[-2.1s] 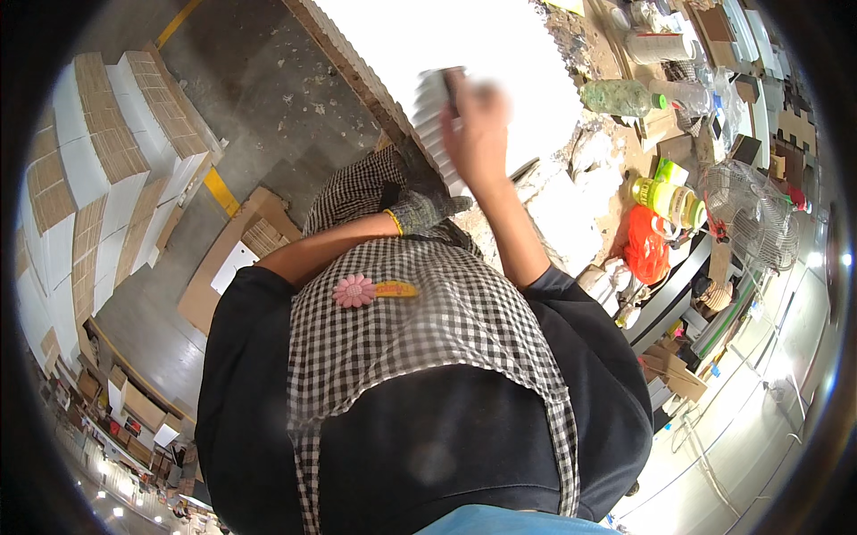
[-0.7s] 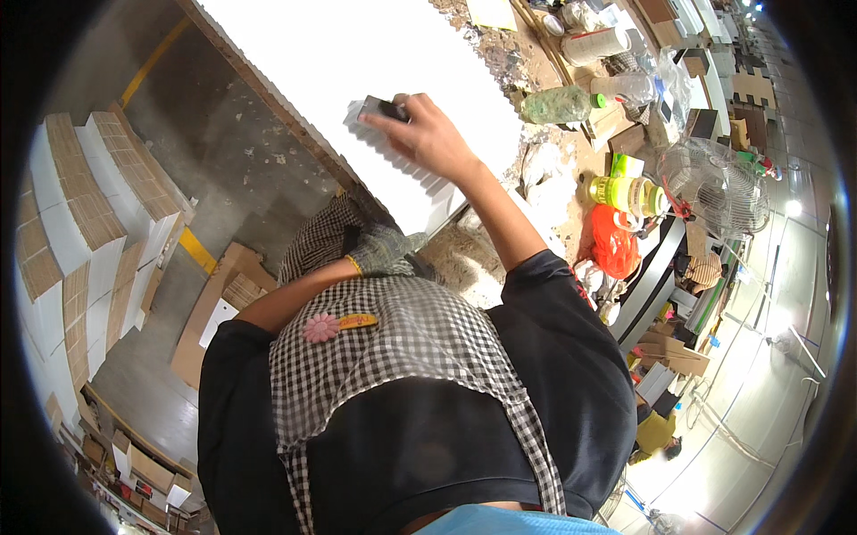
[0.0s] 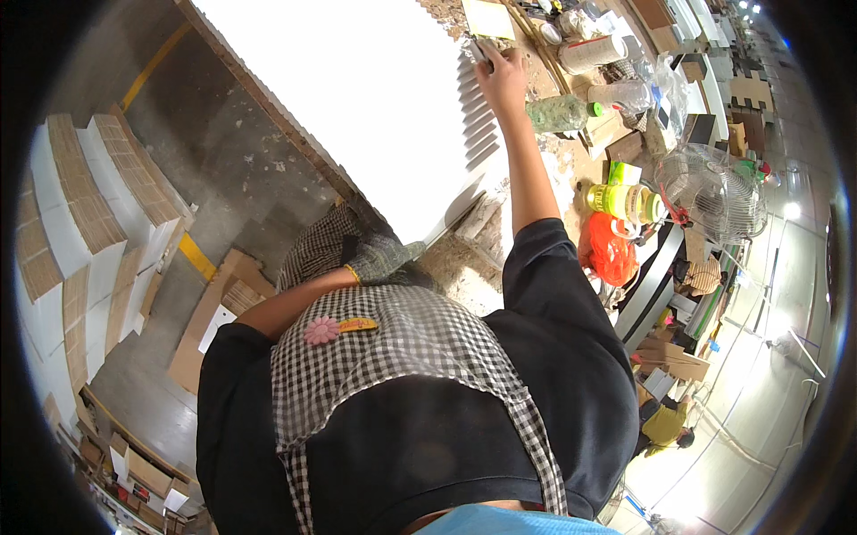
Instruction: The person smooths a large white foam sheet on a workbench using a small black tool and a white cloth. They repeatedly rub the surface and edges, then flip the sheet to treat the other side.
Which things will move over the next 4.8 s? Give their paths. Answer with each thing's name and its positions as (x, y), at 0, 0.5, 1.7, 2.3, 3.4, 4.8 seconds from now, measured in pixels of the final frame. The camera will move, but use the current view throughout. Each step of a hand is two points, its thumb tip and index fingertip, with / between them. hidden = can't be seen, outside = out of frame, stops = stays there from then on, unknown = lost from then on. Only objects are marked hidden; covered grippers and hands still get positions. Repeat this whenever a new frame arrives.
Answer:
small black sanding block: (481, 49) (481, 36) (305, 142) (379, 57) (292, 74) (273, 38)
left hand: (404, 255)/(418, 240) (403, 251)/(420, 234) (409, 255)/(418, 237) (410, 253)/(413, 241) (423, 253)/(414, 238) (424, 254)/(414, 249)
right hand: (486, 61)/(485, 39) (478, 41)/(475, 21) (328, 161)/(305, 138) (375, 73)/(375, 51) (289, 94)/(288, 65) (269, 61)/(273, 36)

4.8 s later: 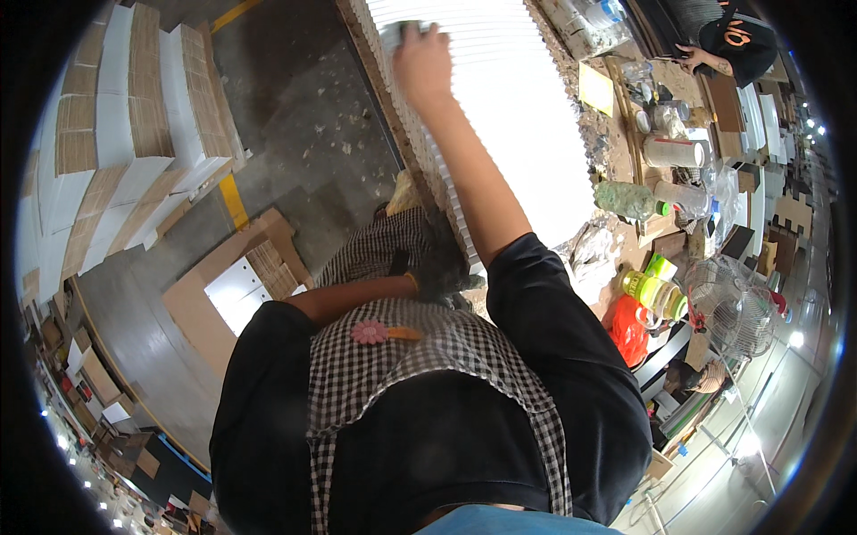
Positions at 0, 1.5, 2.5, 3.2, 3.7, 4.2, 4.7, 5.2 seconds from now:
small black sanding block: (408, 31) (513, 15) (515, 41) (546, 37) (410, 54) (438, 40) (395, 54) (338, 62)
left hand: (468, 285)/(458, 277) (461, 290)/(458, 276) (452, 295)/(459, 280) (461, 281)/(469, 269) (455, 282)/(467, 269) (459, 283)/(470, 268) stops
right hand: (398, 51)/(409, 29) (510, 25)/(506, 9) (516, 56)/(512, 34) (543, 45)/(551, 27) (416, 84)/(411, 51) (435, 58)/(447, 39) (388, 84)/(391, 56) (347, 78)/(344, 52)

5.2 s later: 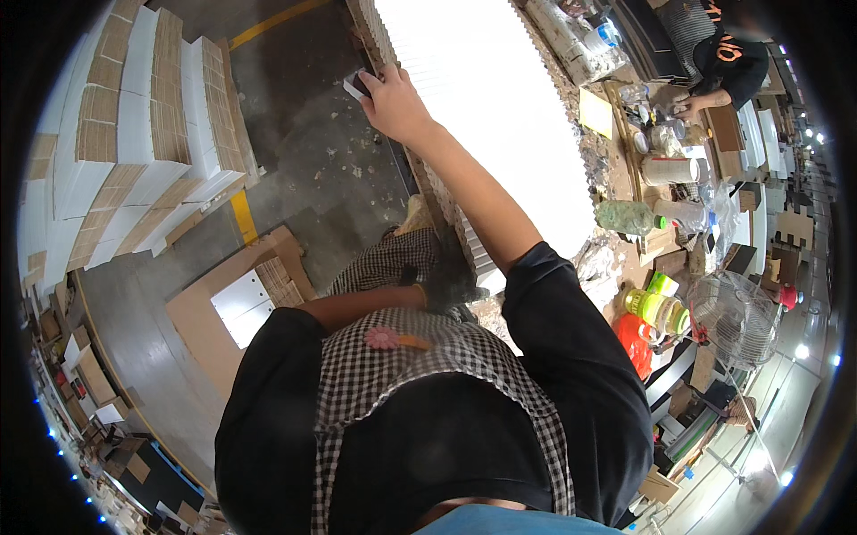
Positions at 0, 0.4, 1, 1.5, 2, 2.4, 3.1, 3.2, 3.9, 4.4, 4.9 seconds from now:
small black sanding block: (359, 84) (368, 65) (448, 16) (478, 14) (510, 26) (544, 38) (405, 105) (458, 91) (370, 138) (446, 106) (438, 113)
left hand: (470, 304)/(481, 286) (472, 304)/(480, 289) (470, 301)/(462, 289) (463, 307)/(460, 290) (460, 310)/(461, 289) (461, 313)/(464, 288) (466, 321)/(472, 289) (467, 321)/(473, 288) (468, 314)/(476, 280) (473, 307)/(475, 276) (476, 302)/(472, 275)
right hand: (367, 99)/(364, 74) (381, 75)/(388, 58) (441, 29)/(449, 16) (472, 26)/(462, 6) (514, 41)/(501, 21) (538, 39)/(540, 28) (411, 126)/(409, 96) (448, 106)/(457, 80) (383, 156)/(375, 125) (466, 124)/(439, 101) (463, 123)/(432, 114)

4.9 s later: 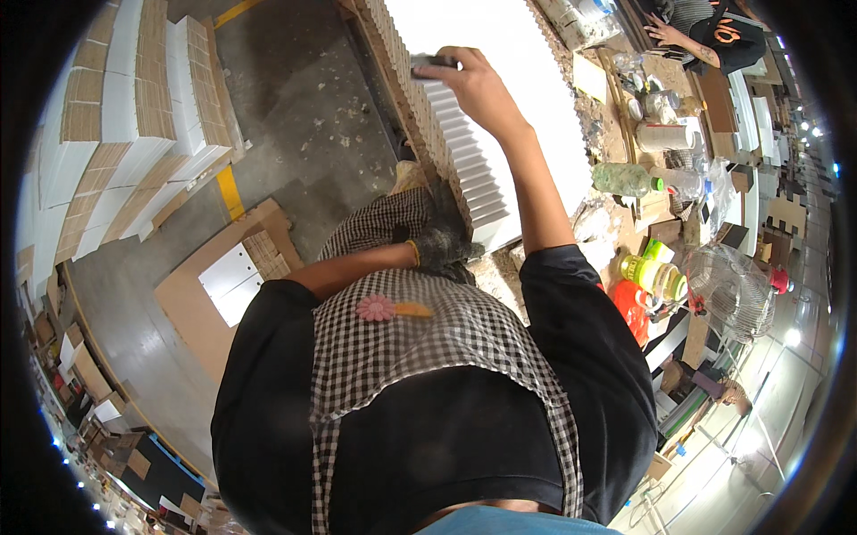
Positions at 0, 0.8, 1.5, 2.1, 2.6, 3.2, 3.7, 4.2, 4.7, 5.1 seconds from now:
small black sanding block: (433, 66) (444, 88) (459, 97) (465, 131) (468, 141) (487, 156) (488, 172) (493, 189) (490, 204) (511, 204)
left hand: (472, 264)/(466, 237) (477, 257)/(466, 236) (476, 252)/(461, 236) (475, 247)/(455, 235) (478, 251)/(457, 240) (477, 248)/(456, 235) (477, 251)/(458, 234) (478, 251)/(462, 231) (480, 251)/(465, 224) (466, 255)/(461, 226)
right hand: (458, 75)/(427, 66) (474, 95)/(442, 85) (481, 112)/(455, 100) (486, 140)/(459, 136) (488, 152)/(465, 139) (496, 177)/(477, 163) (498, 191)/(482, 177) (503, 206)/(488, 194) (500, 222)/(486, 207) (508, 224)/(494, 206)

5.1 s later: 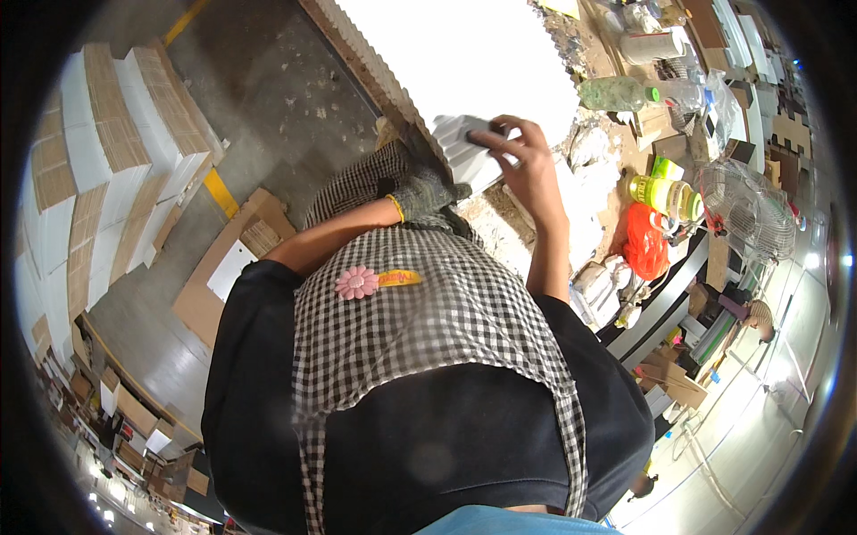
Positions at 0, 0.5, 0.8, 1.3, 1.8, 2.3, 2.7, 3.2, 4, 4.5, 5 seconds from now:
small black sanding block: (487, 134) (580, 85) (535, 111) (548, 91) (568, 71) (572, 46) (566, 52) (552, 12) outside (559, 0) (562, 3)
left hand: (458, 199)/(448, 170) (448, 197)/(465, 188) (447, 206)/(448, 194) (448, 204)/(436, 198) (436, 204)/(446, 196) (450, 202)/(437, 200) (440, 207)/(434, 194) (440, 204)/(442, 195) (443, 202)/(435, 197) (432, 213)/(429, 205) (439, 206)/(439, 197)
right hand: (488, 156)/(468, 140) (566, 99)/(570, 76) (529, 133)/(525, 106) (547, 108)/(542, 85) (556, 81)/(556, 58) (564, 53)/(565, 31) (552, 63)/(553, 40) (542, 20)/(541, 1) (519, 4)/outside (548, 4)/outside (563, 171)/(575, 149)

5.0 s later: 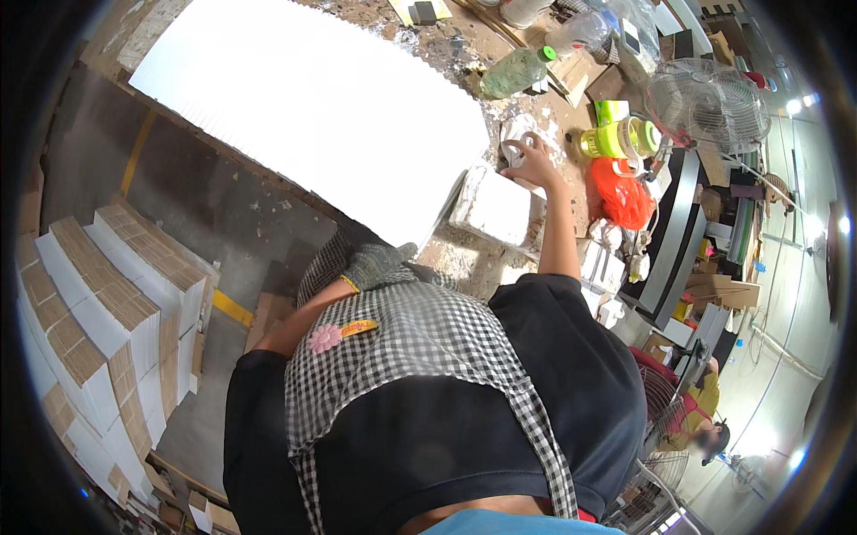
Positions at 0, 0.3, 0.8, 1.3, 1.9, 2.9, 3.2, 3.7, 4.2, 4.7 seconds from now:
white cloth: (522, 144) (503, 104) (346, 200) (425, 101) (406, 140) (330, 271) (406, 147) (385, 192) (405, 91) (299, 196)
left hand: (406, 259)/(405, 249) (406, 253)/(410, 241) (415, 252)/(410, 238) (404, 243)/(415, 234) (408, 249)/(414, 237) (395, 257)/(404, 245) (409, 249)/(417, 237) (410, 247)/(415, 234) (418, 243)/(412, 228) (415, 240)/(405, 213)
right hand: (506, 171)/(509, 143) (519, 101)/(517, 86) (369, 220)/(366, 212) (439, 146)/(439, 116) (440, 122)/(414, 115) (360, 249)/(330, 250) (425, 123)/(406, 90) (414, 156)/(389, 137) (423, 83)/(414, 49) (316, 155)/(304, 136)

